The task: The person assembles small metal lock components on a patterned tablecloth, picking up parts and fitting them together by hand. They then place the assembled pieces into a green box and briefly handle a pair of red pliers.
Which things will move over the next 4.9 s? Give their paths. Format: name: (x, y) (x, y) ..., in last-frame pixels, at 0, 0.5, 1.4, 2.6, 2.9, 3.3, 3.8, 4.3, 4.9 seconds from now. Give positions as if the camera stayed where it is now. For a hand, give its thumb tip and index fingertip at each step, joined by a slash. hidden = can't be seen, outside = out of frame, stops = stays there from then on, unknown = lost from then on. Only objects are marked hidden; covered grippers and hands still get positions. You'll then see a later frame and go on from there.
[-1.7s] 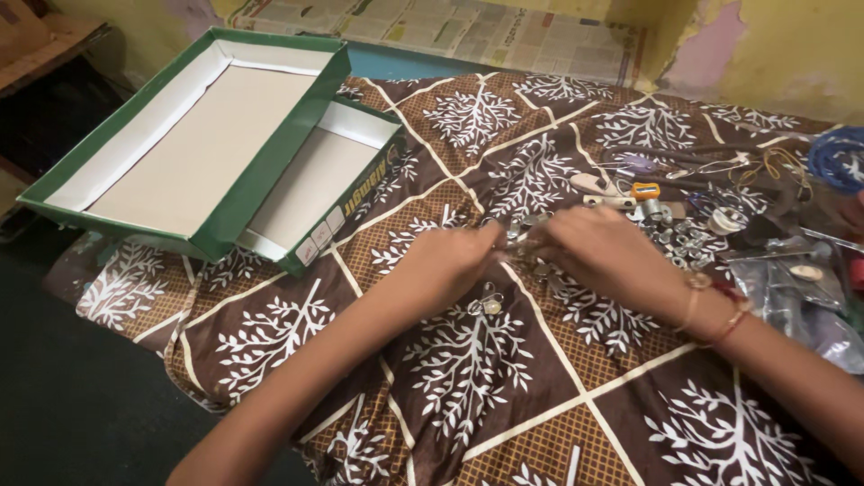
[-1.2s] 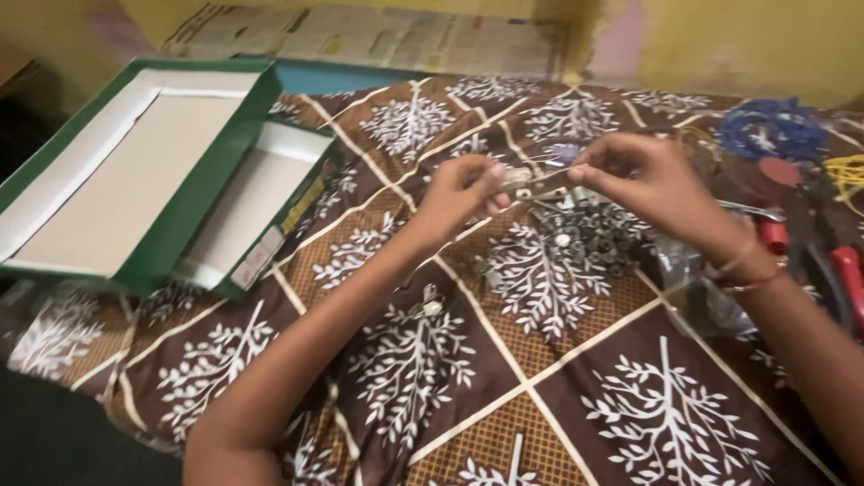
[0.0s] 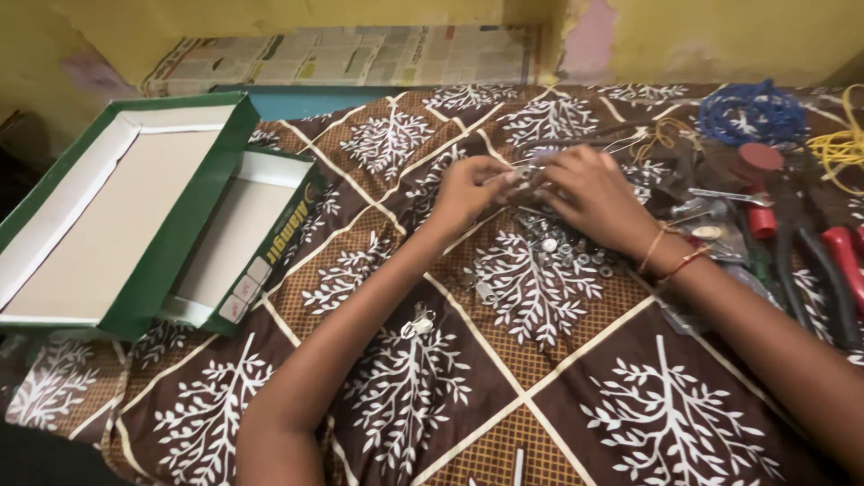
left hand: (511, 176)/(511, 173) (525, 178)/(519, 174) (426, 252)/(438, 225) (387, 295)/(397, 265) (389, 287)/(392, 273) (383, 240)/(385, 238) (380, 227)/(377, 210) (385, 235)/(384, 220) (396, 232)/(394, 213)
right hand: (543, 198)/(542, 179) (543, 187)/(537, 170) (489, 297)/(471, 227) (437, 259)/(440, 240) (424, 266)/(424, 249) (422, 247)/(425, 235) (408, 259)/(411, 249) (399, 256)/(393, 244) (438, 220)/(439, 214)

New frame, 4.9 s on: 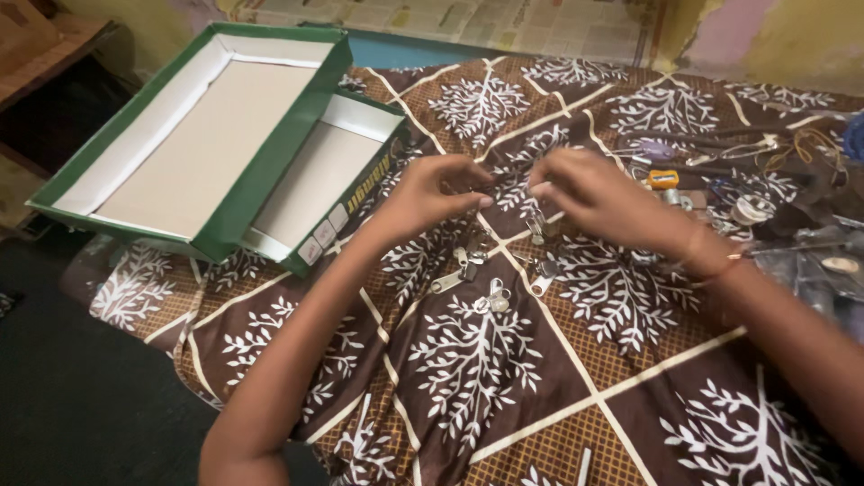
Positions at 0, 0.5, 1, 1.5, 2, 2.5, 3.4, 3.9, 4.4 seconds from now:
left hand: (489, 203)/(489, 183) (603, 195)/(613, 182) (622, 211)/(632, 207) (612, 233)/(617, 223) (578, 225)/(596, 215) (542, 252)/(540, 234) (521, 269)/(538, 241) (511, 256)/(529, 234) (514, 255)/(538, 232)
right hand: (537, 199)/(535, 193) (672, 173)/(674, 167) (666, 225)/(664, 215) (665, 225)/(652, 197) (672, 215)/(651, 194) (631, 230)/(613, 205) (571, 259)/(563, 236) (548, 262)/(539, 228) (549, 266)/(541, 240)

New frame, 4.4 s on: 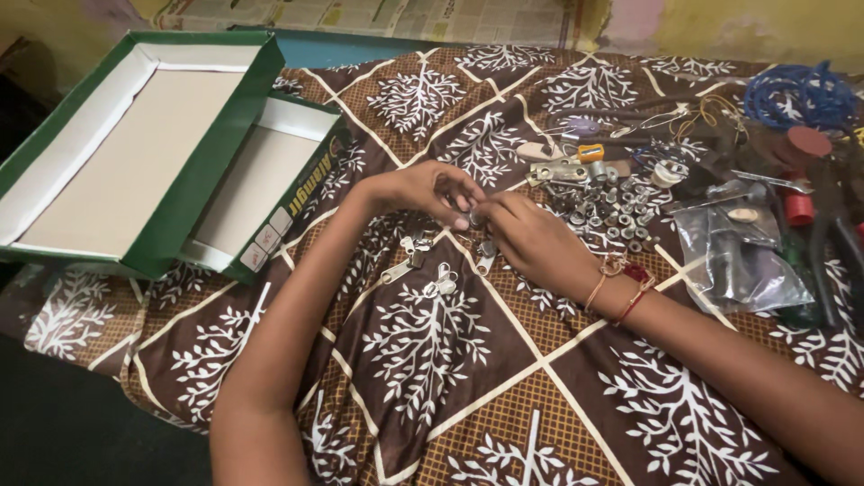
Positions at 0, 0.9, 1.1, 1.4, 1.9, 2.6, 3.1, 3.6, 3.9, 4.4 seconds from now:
right hand: (491, 237)/(480, 212) (494, 237)/(480, 219) (493, 239)/(479, 219) (493, 238)/(478, 219) (494, 237)/(478, 215) (489, 270)/(468, 247) (487, 272)/(466, 248) (489, 267)/(472, 250) (492, 263)/(475, 248) (507, 262)/(487, 244)

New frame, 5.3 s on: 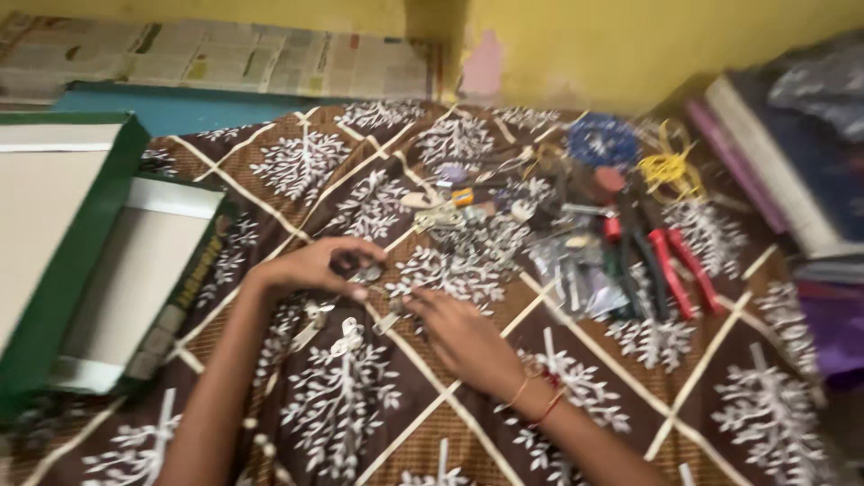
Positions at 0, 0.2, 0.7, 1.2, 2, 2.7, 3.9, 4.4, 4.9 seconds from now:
small rounded grey metal piece: (367, 273) (366, 274) (363, 279) (360, 283) (384, 282) (405, 281) (442, 253) hidden hidden
left hand: (364, 301)/(388, 260) (360, 289)/(381, 247) (434, 292)/(450, 252) (363, 306)/(376, 264) (407, 298)/(414, 269) (401, 290)/(405, 290) (396, 270)/(397, 261) (400, 287)/(403, 272) (399, 287)/(397, 270)
right hand: (432, 333)/(411, 299) (434, 319)/(410, 289) (474, 242)/(488, 216) (394, 327)/(386, 307) (406, 299)/(398, 278) (421, 279)/(410, 264) (448, 250)/(450, 247) (418, 288)/(422, 280) (416, 291)/(428, 275)

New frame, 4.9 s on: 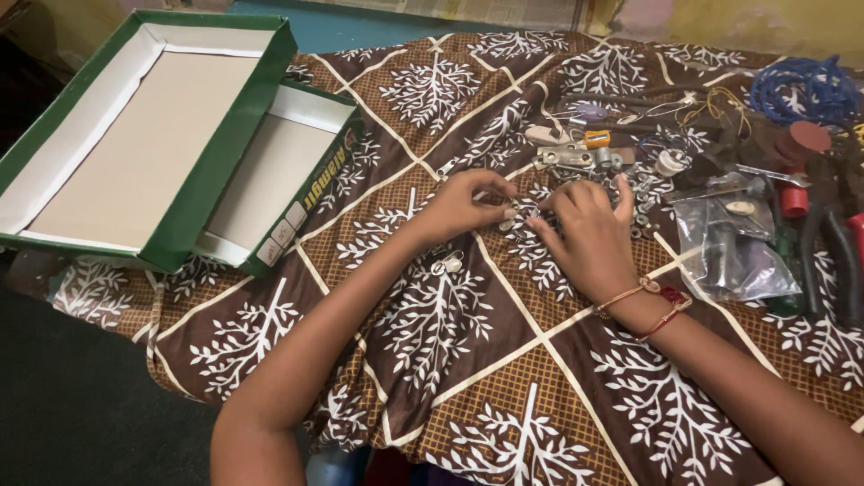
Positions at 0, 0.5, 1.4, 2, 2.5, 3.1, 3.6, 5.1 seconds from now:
right hand: (530, 222)/(547, 208) (526, 244)/(506, 218) (550, 215)/(540, 199) (545, 204)/(542, 191) (542, 186)/(547, 179) (527, 189)/(534, 181) (527, 187)/(533, 180) (553, 205)/(550, 194)

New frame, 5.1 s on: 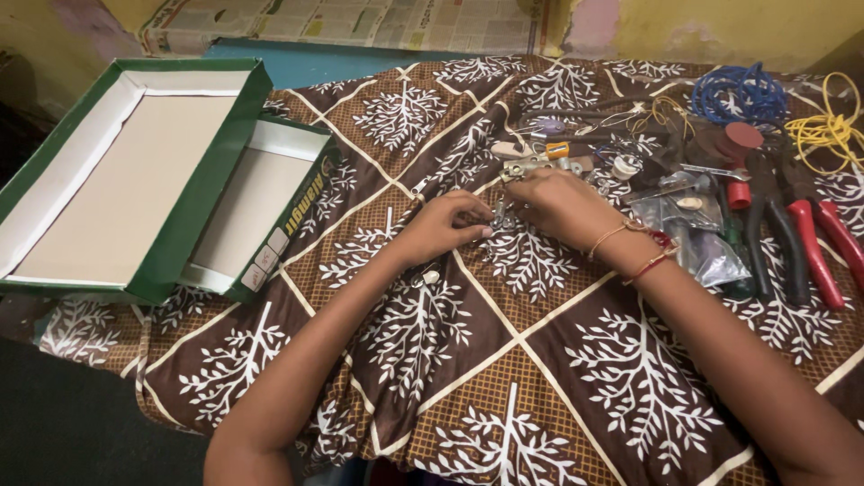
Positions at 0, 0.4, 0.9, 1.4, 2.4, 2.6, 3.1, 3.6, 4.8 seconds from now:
left hand: (489, 234)/(489, 219) (491, 235)/(490, 217) (489, 235)/(489, 218) (491, 235)/(490, 217) (476, 243)/(487, 228) (471, 237)/(478, 225) (465, 220)/(470, 214) (460, 205)/(467, 194) (475, 233)/(474, 228)
right hand: (523, 213)/(519, 203) (536, 221)/(522, 209) (541, 221)/(516, 212) (547, 217)/(526, 210) (551, 217)/(528, 205) (550, 218)/(527, 206) (524, 224)/(508, 206) (476, 223)/(479, 198) (503, 200)/(491, 191)

